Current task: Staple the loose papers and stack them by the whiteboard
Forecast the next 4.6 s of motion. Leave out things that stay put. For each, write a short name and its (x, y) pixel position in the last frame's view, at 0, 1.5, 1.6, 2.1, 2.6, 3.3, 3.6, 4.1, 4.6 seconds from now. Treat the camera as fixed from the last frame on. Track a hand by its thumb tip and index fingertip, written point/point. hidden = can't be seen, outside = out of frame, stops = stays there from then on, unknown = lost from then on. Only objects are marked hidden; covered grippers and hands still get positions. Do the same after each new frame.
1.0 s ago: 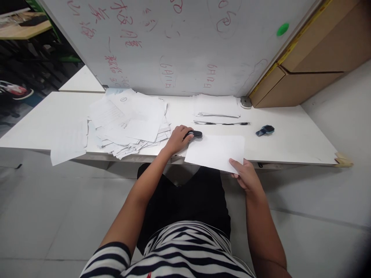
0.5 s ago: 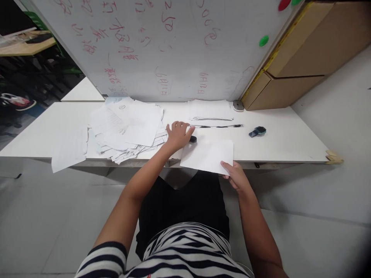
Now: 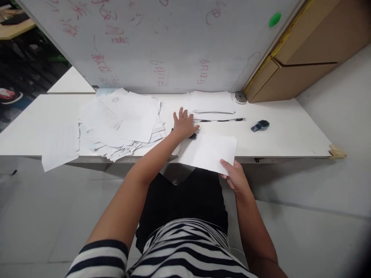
black stapler: (187, 134) (180, 135) (180, 136) (178, 136) (182, 136) stops
set of white paper sheets: (209, 153) (221, 157) (221, 156) (217, 156) (218, 118) (211, 102) stops
left hand: (199, 127)/(192, 118) (182, 129)/(176, 135) (181, 129)/(176, 135) (182, 129)/(176, 135) (181, 129)/(177, 134) (182, 128)/(176, 133) (182, 128)/(177, 132) (181, 128)/(176, 133) (177, 125)/(177, 126)
right hand: (220, 159)/(221, 162) (240, 166)/(240, 166) (239, 166)/(239, 164) (234, 165)/(235, 162) (230, 127)/(233, 124) (222, 106)/(225, 104) (221, 107)/(232, 92) (219, 126)/(219, 118) (220, 126)/(217, 121)

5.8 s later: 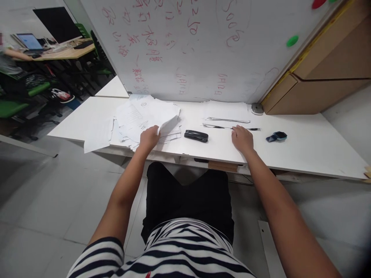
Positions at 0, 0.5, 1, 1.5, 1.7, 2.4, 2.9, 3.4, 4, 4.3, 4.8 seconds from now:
set of white paper sheets: (162, 117) (197, 139) (216, 145) (209, 138) (208, 142) (209, 146) (229, 157) (228, 156) stops
left hand: (160, 132)/(160, 131) (186, 139)/(184, 141) (200, 144)/(201, 145) (194, 144)/(193, 142) (193, 143)/(193, 144) (194, 148)/(193, 150) (200, 140)/(202, 129) (200, 140)/(199, 133) (200, 141)/(199, 134) (200, 141)/(200, 132) (203, 140)/(206, 129)
right hand: (234, 132)/(232, 128) (234, 130)/(233, 125) (231, 148)/(236, 133) (220, 146)/(224, 140) (218, 146)/(220, 142) (219, 156)/(219, 157) (240, 166)/(242, 170) (239, 166)/(241, 172) (237, 165)/(240, 170) (236, 164)/(238, 168) (236, 163)/(239, 167)

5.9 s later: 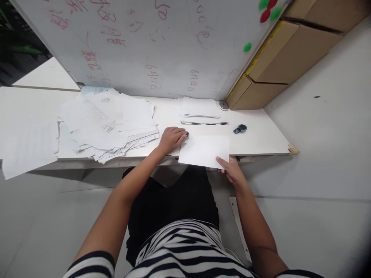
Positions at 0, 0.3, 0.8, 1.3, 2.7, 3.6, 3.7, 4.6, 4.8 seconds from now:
set of white paper sheets: (205, 150) (210, 146) (230, 151) (225, 150) (201, 107) stops
left hand: (184, 135)/(187, 133) (184, 136)/(186, 131) (183, 135)/(185, 131) (184, 135)/(186, 131) (187, 138)/(183, 131) (180, 131)/(177, 126) (172, 127)/(168, 121) (134, 125)/(134, 123) (132, 123)/(133, 124)
right hand: (216, 156)/(217, 160) (224, 153)/(225, 155) (245, 159)/(245, 158) (239, 159)/(239, 160) (212, 110)/(223, 102) (200, 134)/(204, 124) stops

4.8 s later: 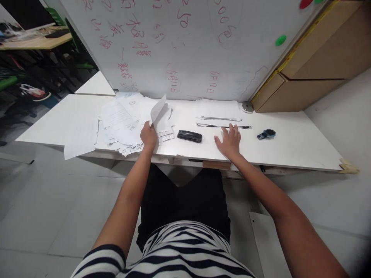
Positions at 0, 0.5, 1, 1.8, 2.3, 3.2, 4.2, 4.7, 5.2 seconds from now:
set of white paper sheets: (159, 111) (157, 108) (162, 114) (175, 129) (183, 138) (198, 143) (204, 143) (203, 142) (229, 163)
right hand: (217, 137)/(222, 128) (217, 136)/(222, 128) (217, 137)/(221, 128) (217, 138)/(228, 118) (215, 144)/(214, 147) (221, 141)/(218, 141) (213, 145)/(211, 142) (213, 152)/(211, 149) (236, 172)/(236, 172)

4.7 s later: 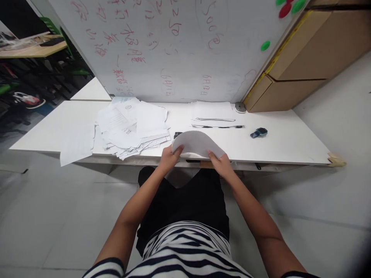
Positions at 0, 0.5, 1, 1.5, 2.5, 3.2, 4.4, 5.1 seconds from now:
black stapler: (179, 135) (188, 139) (189, 139) (189, 139) (187, 139) (189, 139) (187, 137) (185, 137)
set of white paper sheets: (198, 144) (223, 163) (219, 162) (213, 160) (211, 158) (211, 158) (209, 158) (211, 171)
left hand: (182, 147)/(182, 149) (188, 143)/(191, 132) (190, 143)/(189, 138) (190, 144)/(189, 138) (199, 123)/(192, 117) (201, 131)/(199, 121) (187, 141)/(186, 134) (187, 140)/(184, 134)
right hand: (208, 153)/(207, 150) (231, 172)/(232, 171) (228, 170)/(227, 169) (222, 166)/(222, 165) (221, 164)/(221, 165) (219, 165)/(220, 168) (217, 165)/(217, 165) (223, 173)/(222, 173)

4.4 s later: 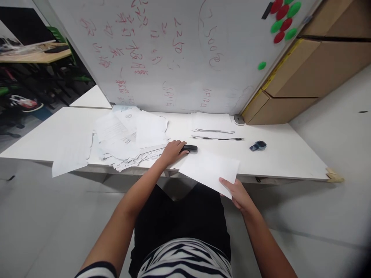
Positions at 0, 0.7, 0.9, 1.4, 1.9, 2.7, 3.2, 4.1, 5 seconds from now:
set of white paper sheets: (209, 170) (211, 184) (210, 185) (211, 181) (211, 181) (211, 122) stops
right hand: (218, 178)/(218, 178) (225, 188)/(223, 187) (224, 189)/(221, 185) (225, 188)/(222, 183) (224, 188)/(223, 184) (223, 124)/(230, 112) (205, 132)/(206, 128) (202, 131)/(203, 130) (205, 152)/(205, 145)

